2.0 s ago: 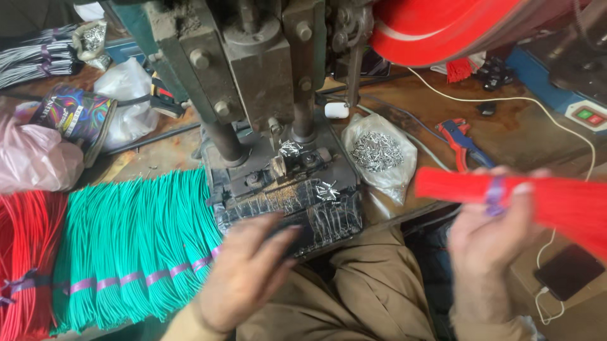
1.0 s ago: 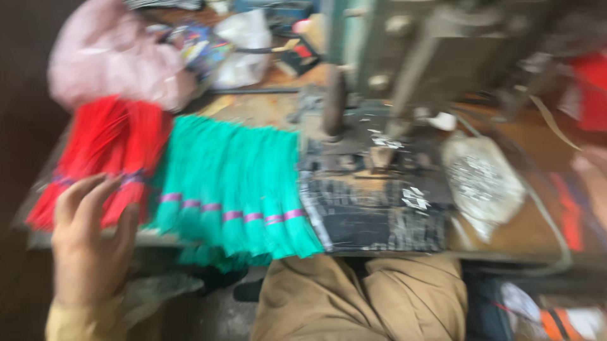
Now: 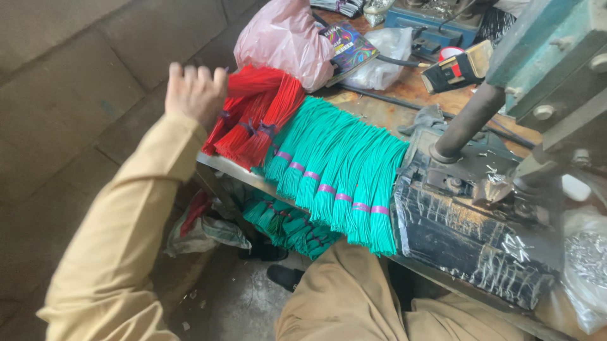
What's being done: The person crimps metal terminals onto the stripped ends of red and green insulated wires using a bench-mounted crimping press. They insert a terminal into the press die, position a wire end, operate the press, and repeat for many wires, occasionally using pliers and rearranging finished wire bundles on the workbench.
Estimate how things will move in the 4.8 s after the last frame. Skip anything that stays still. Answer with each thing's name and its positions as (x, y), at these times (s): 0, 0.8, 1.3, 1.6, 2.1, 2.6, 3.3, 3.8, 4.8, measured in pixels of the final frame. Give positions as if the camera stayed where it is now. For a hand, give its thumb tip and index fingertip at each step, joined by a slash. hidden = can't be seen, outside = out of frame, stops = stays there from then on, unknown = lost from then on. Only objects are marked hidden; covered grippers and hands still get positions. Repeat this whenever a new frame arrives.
red wire bundle with purple tie: (237, 83) (461, 272) (466, 334) (454, 301) (465, 329) (460, 305) (453, 317) (440, 301) (456, 327)
left hand: (228, 76)/(223, 69) (420, 217)/(472, 244) outside/(515, 313) (497, 324)/(501, 301) outside (495, 332)/(502, 301) (475, 318)/(487, 280) (475, 304)/(482, 253) outside/(488, 323)
right hand: (555, 325)/(558, 312) outside/(462, 239) outside/(413, 337) (432, 299)/(438, 278) outside (427, 337)/(428, 299) outside/(408, 328) outside/(396, 321) (422, 325)/(424, 304)

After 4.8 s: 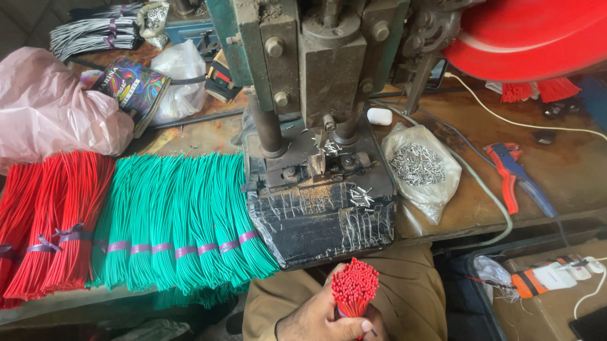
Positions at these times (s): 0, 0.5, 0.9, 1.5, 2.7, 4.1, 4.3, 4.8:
red wire bundle with purple tie: (355, 296) (343, 306) (338, 283) (332, 312) (343, 307) (323, 286) (335, 307) (330, 285)
left hand: (364, 328)/(369, 279) outside/(370, 300) (366, 309)/(361, 281) outside/(360, 327) (361, 338)/(366, 288) (353, 293)/(344, 277) (356, 329)/(363, 298) (357, 292)/(347, 263)
right hand: (341, 304)/(336, 281) (341, 321)/(338, 288) (344, 334)/(333, 278) outside outside/(329, 339) (322, 300)/(321, 277) outside/(309, 333) (338, 283)/(323, 271)

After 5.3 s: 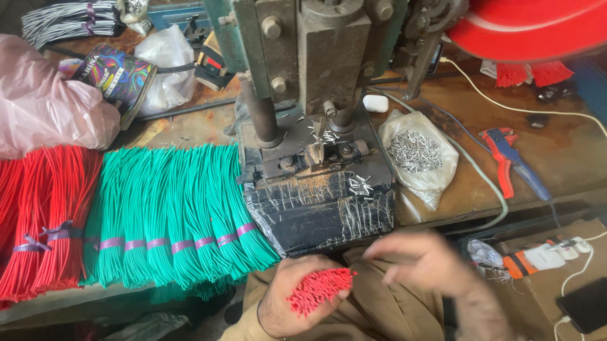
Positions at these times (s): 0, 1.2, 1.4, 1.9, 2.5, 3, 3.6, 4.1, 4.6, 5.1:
red wire bundle with purple tie: (321, 292) (302, 285) (301, 289) (311, 280) (311, 282) (309, 298) (309, 290) (317, 286) (317, 295) (322, 275)
red and blue wire stripper: (509, 162) (355, 226) (316, 250) (369, 197) (346, 206) (321, 261) (350, 249) (326, 252) (318, 268) (343, 236)
left hand: (344, 298)/(342, 275) (333, 281)/(330, 259) (331, 278)/(330, 251) (341, 277)/(335, 258) (340, 282)/(337, 265) (348, 283)/(340, 248) (342, 285)/(344, 256) (347, 282)/(348, 254) (351, 287)/(353, 255) (352, 275)/(347, 253)
right hand: (389, 275)/(377, 246) (392, 260)/(375, 214) (373, 272)/(357, 227) (384, 245)/(371, 204) (370, 249)/(354, 220) (353, 277)/(329, 257) (381, 266)/(360, 245) (372, 266)/(353, 248) (361, 278)/(345, 269) (379, 264)/(363, 247)

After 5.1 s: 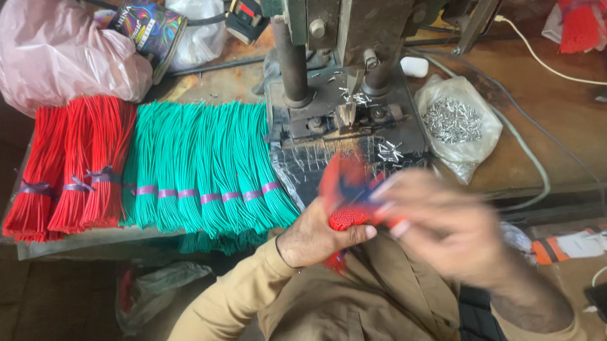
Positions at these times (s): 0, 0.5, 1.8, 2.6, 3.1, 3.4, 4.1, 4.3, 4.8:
red wire bundle with purple tie: (344, 235) (345, 239) (357, 237) (351, 256) (275, 234) (244, 239) (216, 224) (212, 219) (257, 171)
red and blue wire stripper: (370, 197) (352, 204) (369, 214) (539, 134) stops
left hand: (375, 237)/(371, 216) (377, 246)/(374, 225) (388, 241)/(385, 226) (356, 262)/(349, 250) (243, 196)/(243, 195) (169, 201)/(164, 178) (250, 259)/(251, 234) (261, 225)/(268, 201) (307, 161)/(304, 128)
right hand: (405, 228)/(390, 209) (388, 229)/(370, 212) (417, 230)/(406, 217) (384, 310)/(353, 258) (317, 281)/(303, 256) (294, 291)/(289, 268) (260, 270)/(257, 243) (274, 266)/(258, 228) (305, 148)/(310, 120)

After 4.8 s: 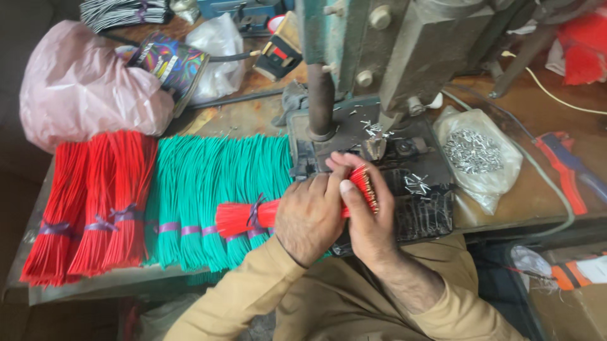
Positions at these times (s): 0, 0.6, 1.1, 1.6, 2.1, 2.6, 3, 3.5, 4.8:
red wire bundle with purple tie: (294, 210) (299, 215) (296, 216) (296, 196) (297, 163) (300, 160) (298, 162) (297, 161) (294, 155)
left hand: (345, 198)/(343, 167) (341, 204)/(340, 183) (343, 203)/(341, 182) (338, 187)/(329, 143) (350, 154)/(335, 102) (316, 162)/(330, 126) (309, 156)/(314, 125) (308, 158)/(316, 125) (311, 155)/(306, 120)
right hand: (344, 187)/(345, 158) (342, 171)/(332, 168) (357, 153)/(338, 180) (416, 196)/(376, 166) (391, 208)/(378, 194) (379, 214)/(373, 204) (374, 216)/(371, 211) (371, 216)/(370, 213) (324, 164)/(319, 127)

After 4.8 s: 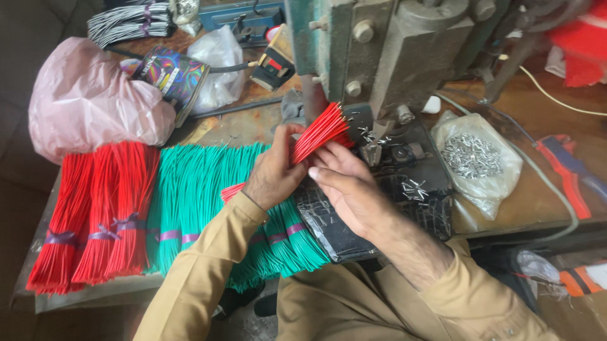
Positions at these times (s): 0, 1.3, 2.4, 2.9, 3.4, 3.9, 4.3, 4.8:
red wire bundle with purple tie: (289, 163) (309, 173) (327, 158) (320, 161) (323, 162) (326, 162) (328, 160) (331, 159)
pinch of small metal terminals: hidden hidden hidden hidden hidden (442, 183) (411, 192) (403, 198)
left hand: (307, 163)/(301, 128) (350, 191)/(359, 179) (362, 142)/(359, 143) (359, 144)/(363, 148) (364, 147)/(364, 149) (362, 145)/(363, 147) (363, 147)/(363, 146) (362, 151)/(363, 150)
right hand: (318, 172)/(313, 136) (334, 177)/(349, 133) (473, 112)/(472, 104) (461, 142)/(461, 130) (474, 155)/(464, 148) (448, 185)/(437, 179) (421, 198)/(415, 185) (411, 201)/(409, 191)

